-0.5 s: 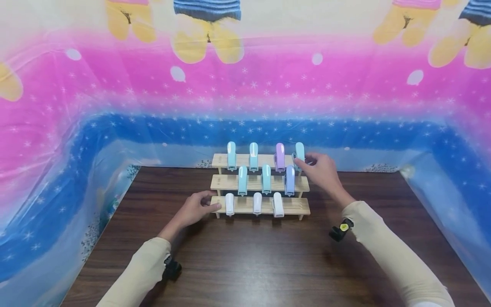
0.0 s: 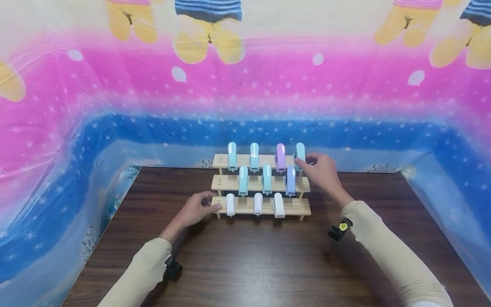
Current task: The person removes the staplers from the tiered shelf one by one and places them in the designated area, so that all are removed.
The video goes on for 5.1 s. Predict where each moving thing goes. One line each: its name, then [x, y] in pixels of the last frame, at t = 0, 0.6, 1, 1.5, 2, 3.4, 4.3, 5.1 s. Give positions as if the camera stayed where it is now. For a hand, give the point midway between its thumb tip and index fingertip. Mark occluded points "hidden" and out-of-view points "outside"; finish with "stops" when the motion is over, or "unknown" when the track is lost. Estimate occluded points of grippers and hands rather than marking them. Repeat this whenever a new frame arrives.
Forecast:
light blue mini stapler: [300, 155] [303, 156] [309, 156] [321, 159] [324, 170] [319, 192] stops
right hand: [291, 159] [295, 160] [301, 160] [312, 162] [318, 171] [313, 192] [317, 180] [296, 158]

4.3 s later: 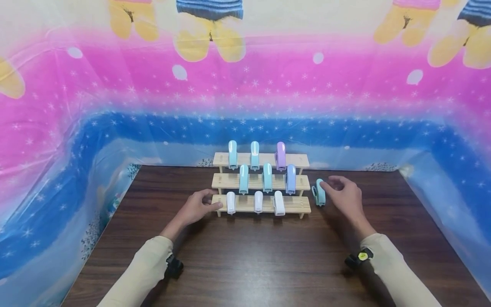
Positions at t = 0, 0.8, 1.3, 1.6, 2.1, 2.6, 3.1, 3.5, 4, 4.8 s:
purple mini stapler: [281, 155] [281, 155] [281, 155] [281, 155] [281, 154] [281, 155] [282, 154] [283, 150] [290, 146] [315, 152]
right hand: [317, 178] [296, 156] [282, 155] [275, 155] [273, 155] [273, 156] [273, 155] [275, 152] [281, 150] [304, 154]

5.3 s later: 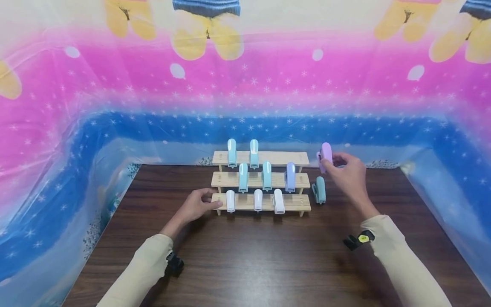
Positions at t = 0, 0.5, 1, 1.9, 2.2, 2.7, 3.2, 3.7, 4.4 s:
purple mini stapler: [326, 157] [333, 166] [334, 178] [333, 189] stops
right hand: [317, 158] [326, 166] [328, 176] [327, 187] [326, 187] [327, 186] [326, 169] [310, 158] [282, 151]

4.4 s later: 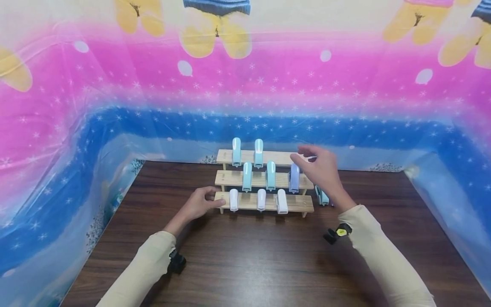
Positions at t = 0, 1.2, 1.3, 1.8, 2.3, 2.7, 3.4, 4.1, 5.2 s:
light blue mini stapler: [259, 152] [259, 152] [259, 152] [259, 152] [259, 152] [258, 152] [262, 145] [282, 136] [327, 146]
right hand: [287, 152] [255, 151] [255, 151] [253, 151] [252, 153] [253, 153] [255, 147] [273, 139] [316, 147]

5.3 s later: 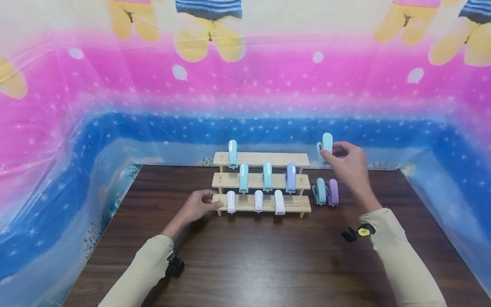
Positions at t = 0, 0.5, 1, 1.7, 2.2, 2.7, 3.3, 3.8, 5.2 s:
light blue mini stapler: [326, 148] [338, 160] [348, 172] [347, 184] [346, 190] stops
right hand: [315, 149] [329, 160] [339, 170] [340, 181] [338, 186] [339, 188] [344, 172] [330, 163] [269, 152]

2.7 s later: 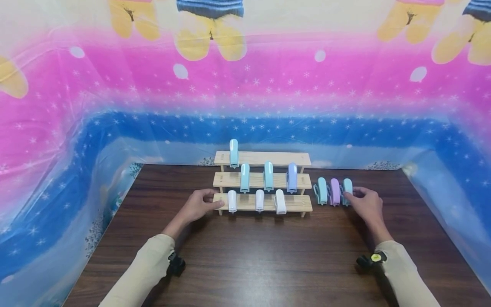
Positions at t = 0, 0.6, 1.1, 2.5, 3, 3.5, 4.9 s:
right hand: [340, 188] [345, 172] [332, 163] [271, 151] [252, 149] [238, 149] [229, 153]

